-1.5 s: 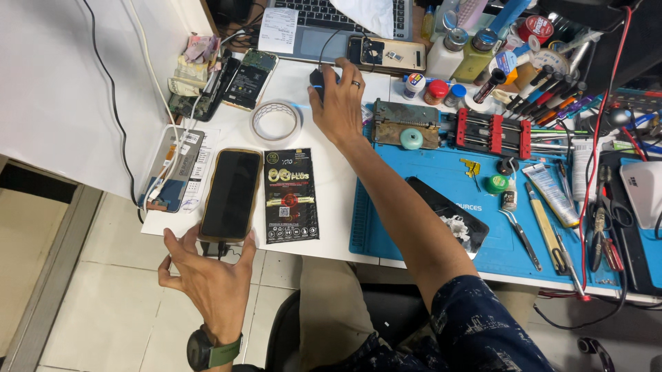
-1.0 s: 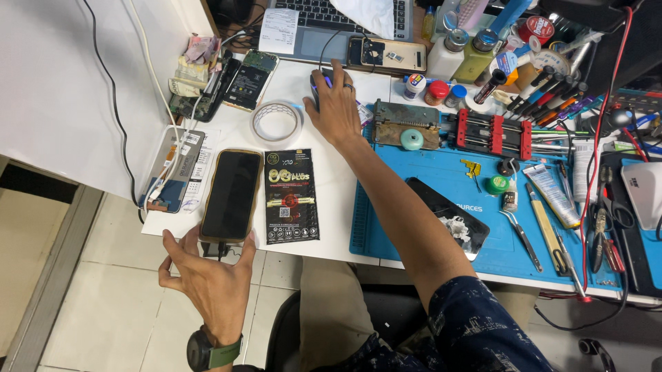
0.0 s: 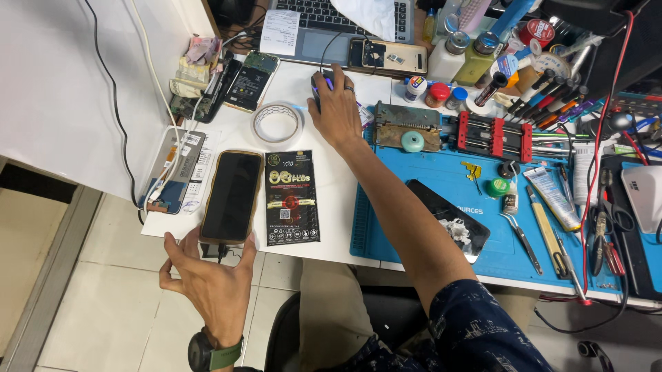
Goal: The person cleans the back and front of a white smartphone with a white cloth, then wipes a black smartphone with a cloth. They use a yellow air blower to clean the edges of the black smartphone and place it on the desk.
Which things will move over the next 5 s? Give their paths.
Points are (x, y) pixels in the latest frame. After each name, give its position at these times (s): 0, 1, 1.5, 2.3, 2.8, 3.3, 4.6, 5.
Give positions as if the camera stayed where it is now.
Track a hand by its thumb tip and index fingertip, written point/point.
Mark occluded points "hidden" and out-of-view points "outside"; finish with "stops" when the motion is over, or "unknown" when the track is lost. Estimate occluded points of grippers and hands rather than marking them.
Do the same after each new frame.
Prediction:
smartphone in tan case: (232, 197) (232, 197) (232, 197) (232, 197) (232, 197) (231, 198) (235, 239) (213, 299)
black charging cable: (221, 254) (221, 254) (221, 254) (221, 254) (220, 257) (221, 256) (249, 311) (255, 367)
left hand: (253, 241)/(176, 241) (253, 241)/(176, 241) (253, 240)/(175, 240) (242, 261)/(189, 254) (229, 263)/(217, 262) (227, 260)/(219, 259) (196, 259)/(234, 246) (163, 304)/(223, 269)
right hand: (309, 102)/(316, 79) (310, 102)/(313, 82) (310, 103)/(313, 72) (309, 102)/(315, 70) (263, 133)/(263, 115) (223, 199)/(221, 171) (223, 237)/(202, 187) (195, 285)/(168, 238)

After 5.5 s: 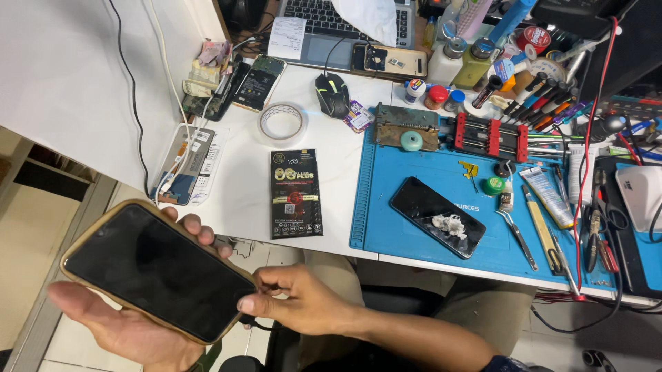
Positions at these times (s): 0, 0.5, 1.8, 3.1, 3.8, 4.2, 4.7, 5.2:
smartphone in tan case: (158, 272) (176, 254) (218, 228) (218, 223) (223, 221) (228, 222) stops
black charging cable: (253, 322) (270, 301) (295, 276) (308, 268) (314, 264) (324, 265) (302, 275) (300, 274)
left hand: (59, 297)/(169, 216) (83, 264)/(189, 212) (131, 230)/(227, 207) (134, 226)/(225, 199) (141, 224)/(227, 196) (145, 226)/(230, 197) (148, 221)/(240, 198) (148, 220)/(239, 198)
right hand: (242, 311)/(258, 316) (256, 313)/(263, 320) (272, 292)/(283, 308) (448, 234)/(444, 222) (449, 235)/(446, 221) (319, 306)/(317, 278) (286, 289)/(288, 286) (285, 287)/(287, 286)

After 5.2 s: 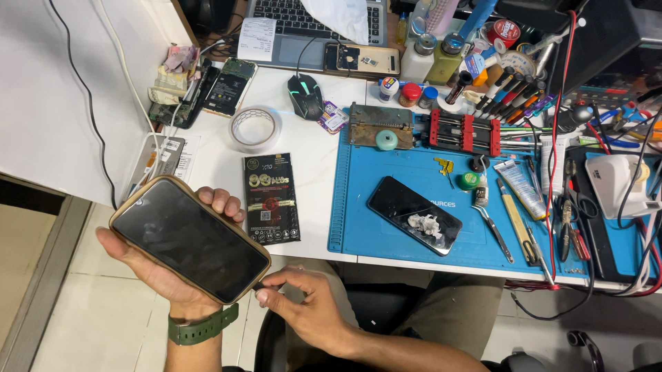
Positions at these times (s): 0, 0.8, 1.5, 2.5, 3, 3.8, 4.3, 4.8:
smartphone in tan case: (190, 240) (195, 235) (199, 234) stops
left hand: (101, 242)/(201, 211) (110, 235)/(200, 208) (117, 235)/(205, 208) (118, 237)/(209, 209) (119, 239)/(202, 208) (122, 231)/(202, 198) stops

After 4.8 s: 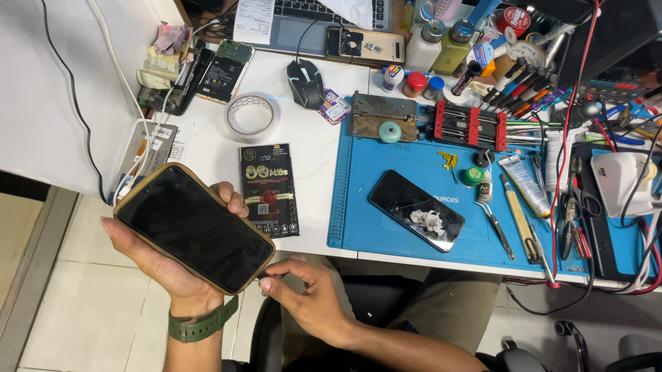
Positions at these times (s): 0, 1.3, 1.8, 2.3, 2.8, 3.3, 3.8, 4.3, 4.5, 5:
smartphone in tan case: (194, 229) (141, 241) (180, 234) (198, 223) (197, 212) (194, 209) (214, 207) (222, 204) (227, 201) (233, 206)
black charging cable: (267, 276) (235, 295) (257, 284) (251, 279) (242, 279) (235, 276) (228, 279) (223, 280) stops
black screen protector package: (269, 191) (310, 168) stops
left hand: (105, 233)/(194, 193) (39, 250)/(143, 208) (86, 230)/(181, 195) (123, 197)/(208, 183) (137, 182)/(205, 174) (135, 179)/(206, 175) (178, 166)/(186, 194) (202, 160)/(194, 181) (204, 160)/(200, 180) (426, 277)/(415, 268)
right hand: (263, 287)/(265, 285) (294, 224)/(294, 198) (245, 297)/(242, 294) (249, 289)/(245, 280) (276, 99)/(278, 73) (270, 76)/(275, 50) (315, 104)/(310, 92) (479, 200)/(479, 190) (477, 208)/(474, 202) (424, 226)/(433, 198)

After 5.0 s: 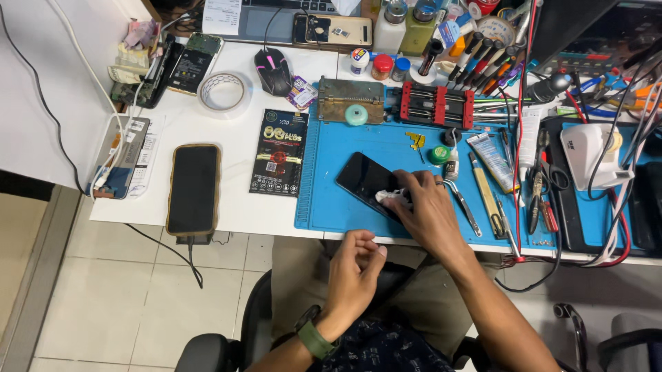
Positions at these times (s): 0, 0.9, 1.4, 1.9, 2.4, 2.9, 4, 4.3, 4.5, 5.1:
black smartphone: (379, 188) (361, 229) (358, 251) (368, 258) (361, 257) (362, 260) (368, 261) (365, 261) (360, 259) (342, 243)
small crumpled white cloth: (390, 196) (363, 226) (337, 247) (358, 215) (340, 286) (342, 257) (348, 228) (339, 226) (368, 198) (342, 275)
left hand: (384, 253)/(376, 245) (323, 207)/(378, 185) (307, 223)/(362, 201) (311, 227)/(375, 207) (309, 231)/(365, 205) (330, 234)/(371, 215) (313, 236)/(375, 212) (305, 233)/(366, 205) (312, 241)/(359, 207) (325, 256)/(337, 193)
right hand: (388, 206)/(397, 178) (373, 235)/(369, 227) (360, 268)/(345, 258) (366, 244)/(365, 234) (359, 268)/(368, 280) (372, 279)/(355, 264) (367, 272)/(352, 249) (358, 244)/(352, 230) (371, 240)/(367, 233) (363, 261)/(366, 278)

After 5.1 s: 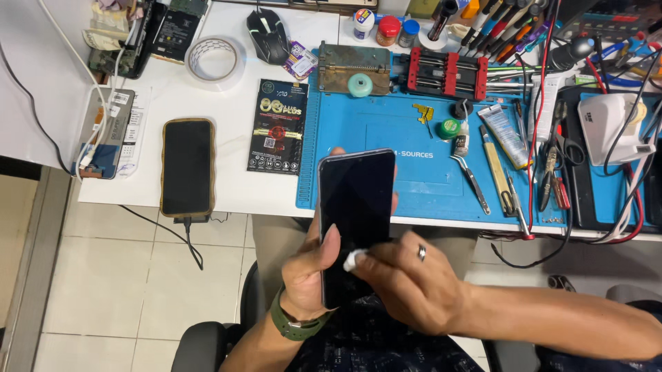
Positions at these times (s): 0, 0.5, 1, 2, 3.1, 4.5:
black smartphone: (356, 227) (358, 238) (370, 249) (387, 264) (354, 196) (66, 308)
small crumpled white cloth: (354, 260) (373, 236) (399, 224) (371, 230) (368, 253) hidden
left hand: (341, 243)/(350, 174) (348, 261)/(345, 181) (355, 273)/(359, 200) (318, 239)/(397, 208) (346, 195)/(355, 143) outside/(14, 280)
right hand: (375, 245)/(379, 262) (386, 240)/(394, 233) (403, 241)/(404, 233) (396, 250)/(380, 229) (395, 246)/(378, 238) (250, 247)/(257, 224)

